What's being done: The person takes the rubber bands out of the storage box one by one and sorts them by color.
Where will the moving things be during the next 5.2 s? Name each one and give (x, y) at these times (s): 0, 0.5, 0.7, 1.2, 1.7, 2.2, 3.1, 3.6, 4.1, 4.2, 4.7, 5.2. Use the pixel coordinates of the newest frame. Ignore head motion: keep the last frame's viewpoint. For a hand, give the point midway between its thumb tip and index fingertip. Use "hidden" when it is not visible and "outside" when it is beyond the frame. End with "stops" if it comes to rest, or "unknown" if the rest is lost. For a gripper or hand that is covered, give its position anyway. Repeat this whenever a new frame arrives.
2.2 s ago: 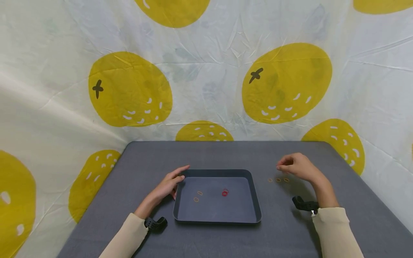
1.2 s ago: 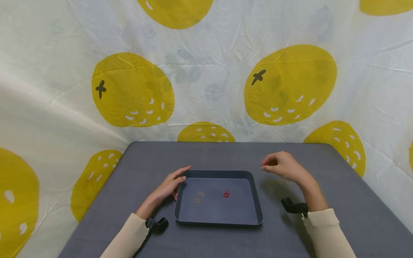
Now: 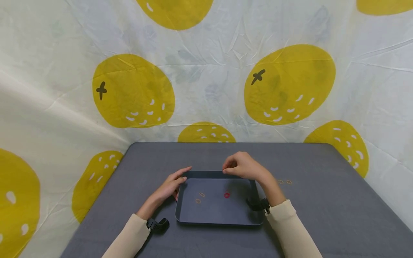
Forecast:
orange rubber band: (202, 195) (202, 195) (202, 195) (202, 195) (202, 193) (203, 193) (203, 194) (203, 190) (206, 185) (207, 183) (214, 178) (232, 173)
right hand: (226, 173) (214, 178) (211, 180) (205, 188) (204, 192) (206, 194) (207, 193) (207, 189) (210, 183) (211, 182) (218, 177) (236, 173)

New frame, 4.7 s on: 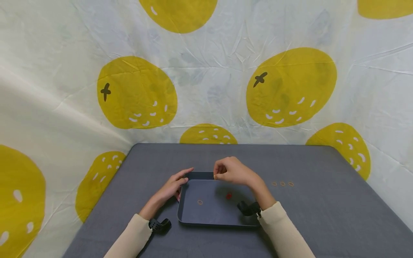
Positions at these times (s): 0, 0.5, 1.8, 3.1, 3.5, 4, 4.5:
orange rubber band: (215, 179) (233, 175) (291, 173) (301, 184) stops
right hand: (219, 178) (237, 175) (295, 174) (308, 184) stops

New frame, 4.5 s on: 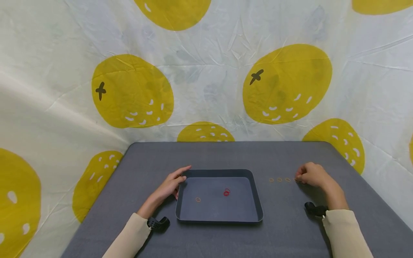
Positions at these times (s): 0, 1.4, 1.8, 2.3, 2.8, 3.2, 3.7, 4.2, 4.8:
right hand: (302, 181) (288, 169) (283, 168) (274, 168) (260, 170) (249, 171) (238, 171) (229, 172) (215, 176)

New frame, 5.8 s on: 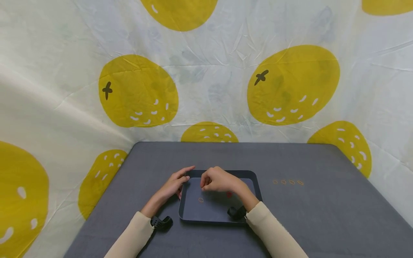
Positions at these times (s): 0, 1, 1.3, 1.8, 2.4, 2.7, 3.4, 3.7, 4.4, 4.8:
orange rubber band: (201, 200) (201, 200) (201, 199) (202, 200) (202, 193) (206, 189) (233, 179) (242, 175) (273, 171) (290, 173)
right hand: (206, 190) (204, 197) (204, 199) (205, 200) (205, 193) (209, 189) (237, 180) (248, 176) (279, 172) (297, 173)

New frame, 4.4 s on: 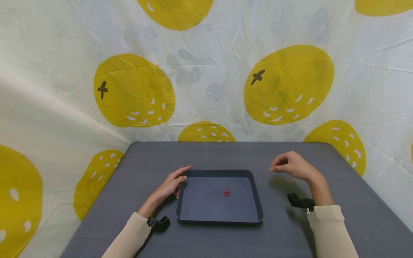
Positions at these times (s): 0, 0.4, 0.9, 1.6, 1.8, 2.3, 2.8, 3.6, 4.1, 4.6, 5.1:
orange rubber band: (270, 171) (287, 173) (303, 178) stops
right hand: (276, 171) (294, 172) (310, 180) (311, 182) (311, 181) (310, 174) (304, 166) (291, 161) (283, 160) (275, 160) (266, 162)

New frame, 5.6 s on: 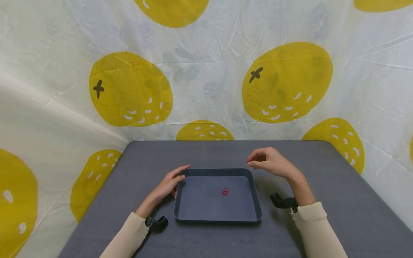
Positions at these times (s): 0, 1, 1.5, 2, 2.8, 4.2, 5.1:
right hand: (252, 165) (232, 178) (227, 185) (227, 186) (230, 189) stops

